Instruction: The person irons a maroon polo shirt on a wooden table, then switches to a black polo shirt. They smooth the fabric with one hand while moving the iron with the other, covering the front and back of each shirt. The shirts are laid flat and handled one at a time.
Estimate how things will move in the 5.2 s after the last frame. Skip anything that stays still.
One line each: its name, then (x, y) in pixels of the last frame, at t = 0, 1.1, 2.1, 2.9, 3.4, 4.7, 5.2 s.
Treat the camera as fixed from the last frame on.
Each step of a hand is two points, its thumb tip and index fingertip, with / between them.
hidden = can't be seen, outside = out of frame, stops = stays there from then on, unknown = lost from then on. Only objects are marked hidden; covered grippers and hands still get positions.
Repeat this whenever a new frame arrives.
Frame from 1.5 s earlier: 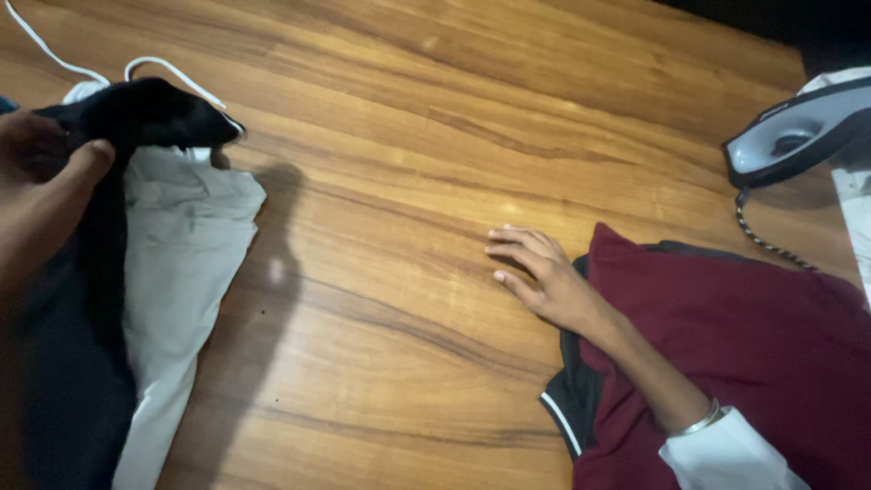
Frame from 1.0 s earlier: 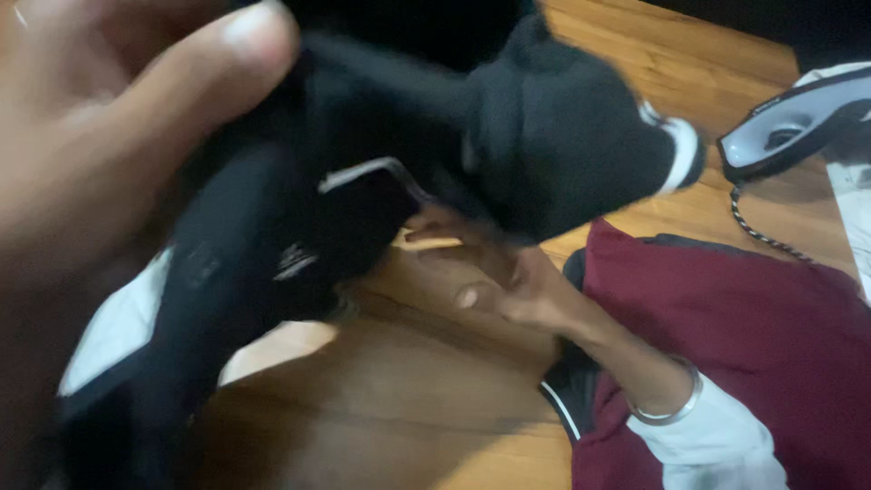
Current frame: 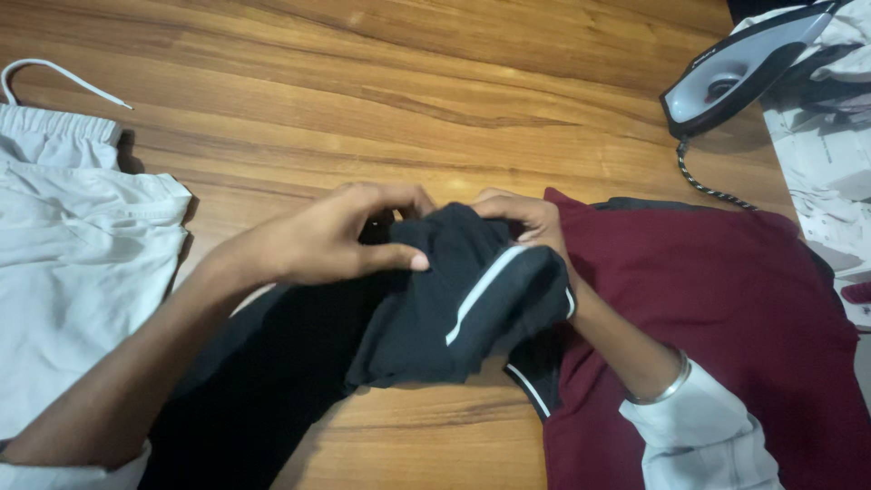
black polo shirt with KVR logo: (388, 320) (383, 292) (418, 228) (379, 158) (373, 158) (408, 198) (406, 212)
left hand: (426, 271)/(443, 223) (208, 132)/(190, 90) (365, 42)/outside (516, 351)/(528, 285) (503, 310)/(486, 299) (238, 352)/(249, 331) (260, 85)/(223, 56)
right hand: (476, 249)/(461, 219) (680, 250)/(663, 224) (578, 93)/(606, 36) (597, 82)/(598, 67) (535, 349)/(498, 252) (642, 298)/(619, 260) (599, 96)/(606, 102)

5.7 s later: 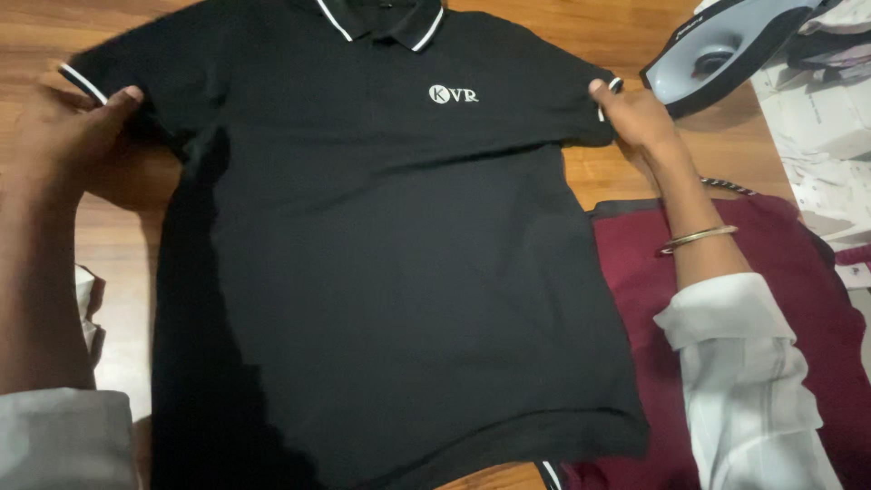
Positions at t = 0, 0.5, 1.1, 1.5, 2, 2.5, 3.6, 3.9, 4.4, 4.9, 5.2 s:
black polo shirt with KVR logo: (381, 238) (387, 241) (387, 252) (403, 234) (398, 236) (392, 238) (396, 266) (379, 264) stops
light blue and black iron: (721, 54) (721, 54) (721, 54) (721, 54) (721, 54) (721, 54) (721, 54) (721, 54) (695, 79) (524, 408) (544, 240)
left hand: (136, 105)/(104, 107) (107, 98)/(81, 92) (251, 90)/(226, 54) (268, 48)/(231, 1) (344, 144)/(327, 83) (412, 350)/(412, 277) outside/(546, 476) outside/(612, 454) outside/(618, 478) outside/(576, 467) outside/(582, 475)
right hand: (596, 92)/(605, 117) (605, 99)/(604, 108) (560, 93)/(577, 73) (527, 61)/(557, 24) (523, 121)/(547, 58) (484, 255)/(491, 183) (610, 311)/(609, 238) (693, 125)/(763, 115) (724, 69)/(740, 55) (550, 389)/(524, 348) (529, 190)/(530, 170)

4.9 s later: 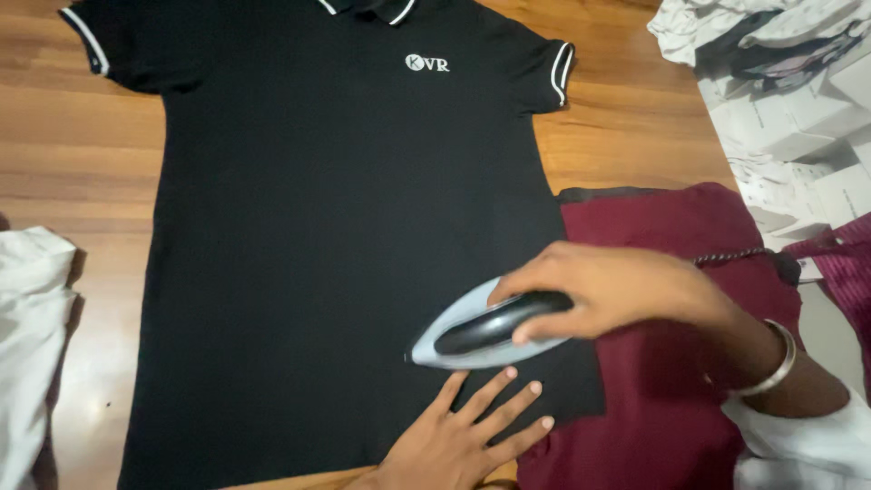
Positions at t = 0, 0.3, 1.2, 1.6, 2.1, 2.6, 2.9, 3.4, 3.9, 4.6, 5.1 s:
light blue and black iron: (493, 329) (514, 195) (531, 206) (492, 237) (465, 175) (413, 253) (378, 307) (366, 188) (254, 331) (287, 364) (390, 183)
left hand: (511, 473)/(548, 423) (513, 473)/(553, 430) (526, 488)/(546, 426) (432, 403)/(415, 327) (403, 415)/(385, 336) (388, 476)/(380, 388) outside/(384, 426) (308, 455)/(285, 369) (249, 439)/(147, 378) (222, 436)/(160, 379) (217, 435)/(165, 380)
right hand: (520, 332)/(496, 301) (503, 161)/(505, 146) (532, 181)/(523, 166) (514, 217)/(486, 202) (472, 141)/(469, 126) (427, 228)/(406, 210) (393, 304)/(365, 272) (366, 155)/(351, 127) (271, 331)/(235, 289) (316, 371)/(276, 326) (397, 161)/(391, 124)

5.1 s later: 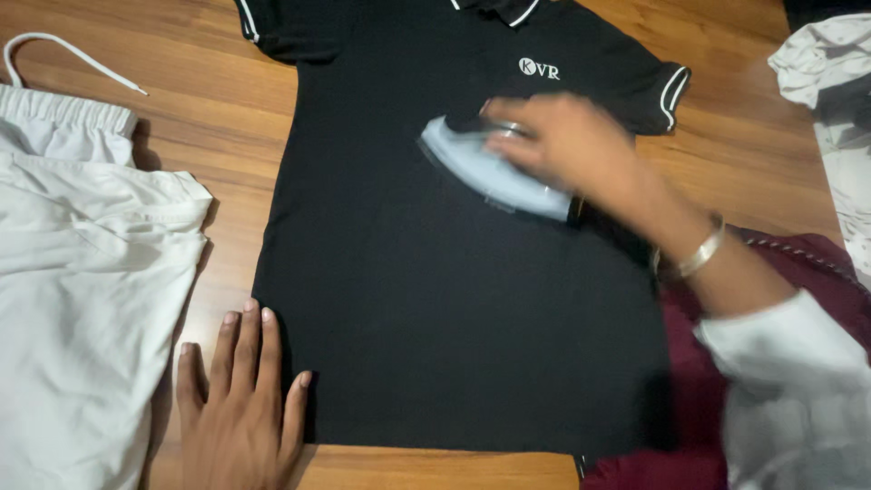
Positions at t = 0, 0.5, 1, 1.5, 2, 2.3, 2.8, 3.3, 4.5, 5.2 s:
light blue and black iron: (499, 167) (473, 242) (434, 224) (433, 218) (393, 251) (405, 110) (389, 330) (418, 117) (478, 279) (550, 224)
left hand: (300, 373)/(264, 315) (299, 382)/(268, 320) (360, 433)/(352, 365) (420, 480)/(444, 425) (490, 471)/(523, 415) (491, 466)/(522, 414) (501, 476)/(526, 415) (507, 475)/(535, 412) (507, 485)/(542, 448) outside/(526, 461)
right hand: (497, 151)/(495, 115) (469, 231)/(451, 193) (422, 209)/(419, 170) (413, 202)/(408, 171) (384, 240)/(369, 201) (377, 70)/(381, 49) (390, 344)/(362, 300) (391, 85)/(397, 59) (484, 277)/(461, 235) (561, 237)/(537, 195)

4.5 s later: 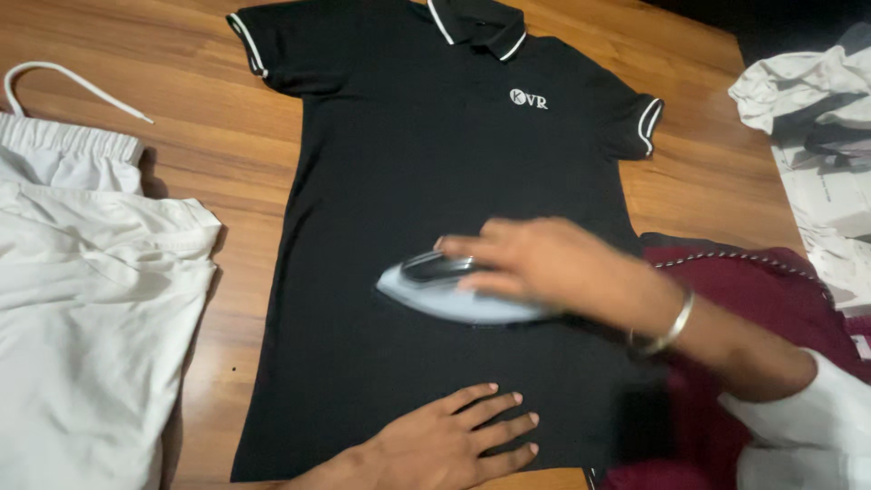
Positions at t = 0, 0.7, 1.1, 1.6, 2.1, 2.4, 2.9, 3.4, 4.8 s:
black polo shirt with KVR logo: (456, 238) (458, 232) (458, 226) (462, 220) (448, 219) stops
light blue and black iron: (465, 289) (532, 233) (553, 210) (575, 281) (556, 184) (550, 167) (535, 138) (537, 118) (554, 110)
left hand: outside/(533, 452) outside/(518, 466) (569, 480)/(579, 453) outside outside outside outside/(564, 473) (544, 344)/(558, 306) (540, 348)/(557, 312)
right hand: (471, 286)/(448, 246) (543, 246)/(519, 206) (563, 222)/(538, 176) (571, 265)/(564, 227) (562, 156)/(567, 131) (558, 134)/(563, 107) (545, 96)/(556, 69) (563, 99)/(562, 55) (570, 81)/(578, 49)

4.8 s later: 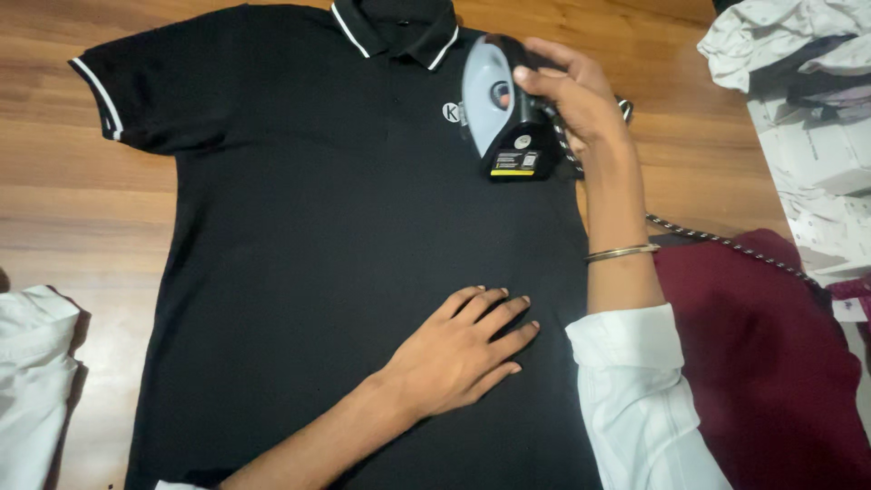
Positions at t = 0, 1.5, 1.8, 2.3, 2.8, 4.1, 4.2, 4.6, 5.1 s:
light blue and black iron: (506, 109) (468, 156) (460, 161) (476, 139) (476, 135) (362, 142) (363, 136) (349, 195) (340, 182)
left hand: (518, 367)/(532, 326) (526, 365)/(543, 315) (527, 367)/(543, 318) (531, 370)/(548, 321) (530, 369)/(548, 319) (361, 256)/(341, 259) (353, 251)/(334, 253) (251, 217)/(211, 178) (254, 219)/(206, 177)
right hand: (518, 78)/(523, 42) (506, 145)/(474, 98) (498, 150)/(466, 103) (499, 115)/(487, 79) (490, 107)/(482, 74) (375, 121)/(348, 83) (372, 112)/(345, 75) (378, 172)/(342, 137) (356, 151)/(326, 110)

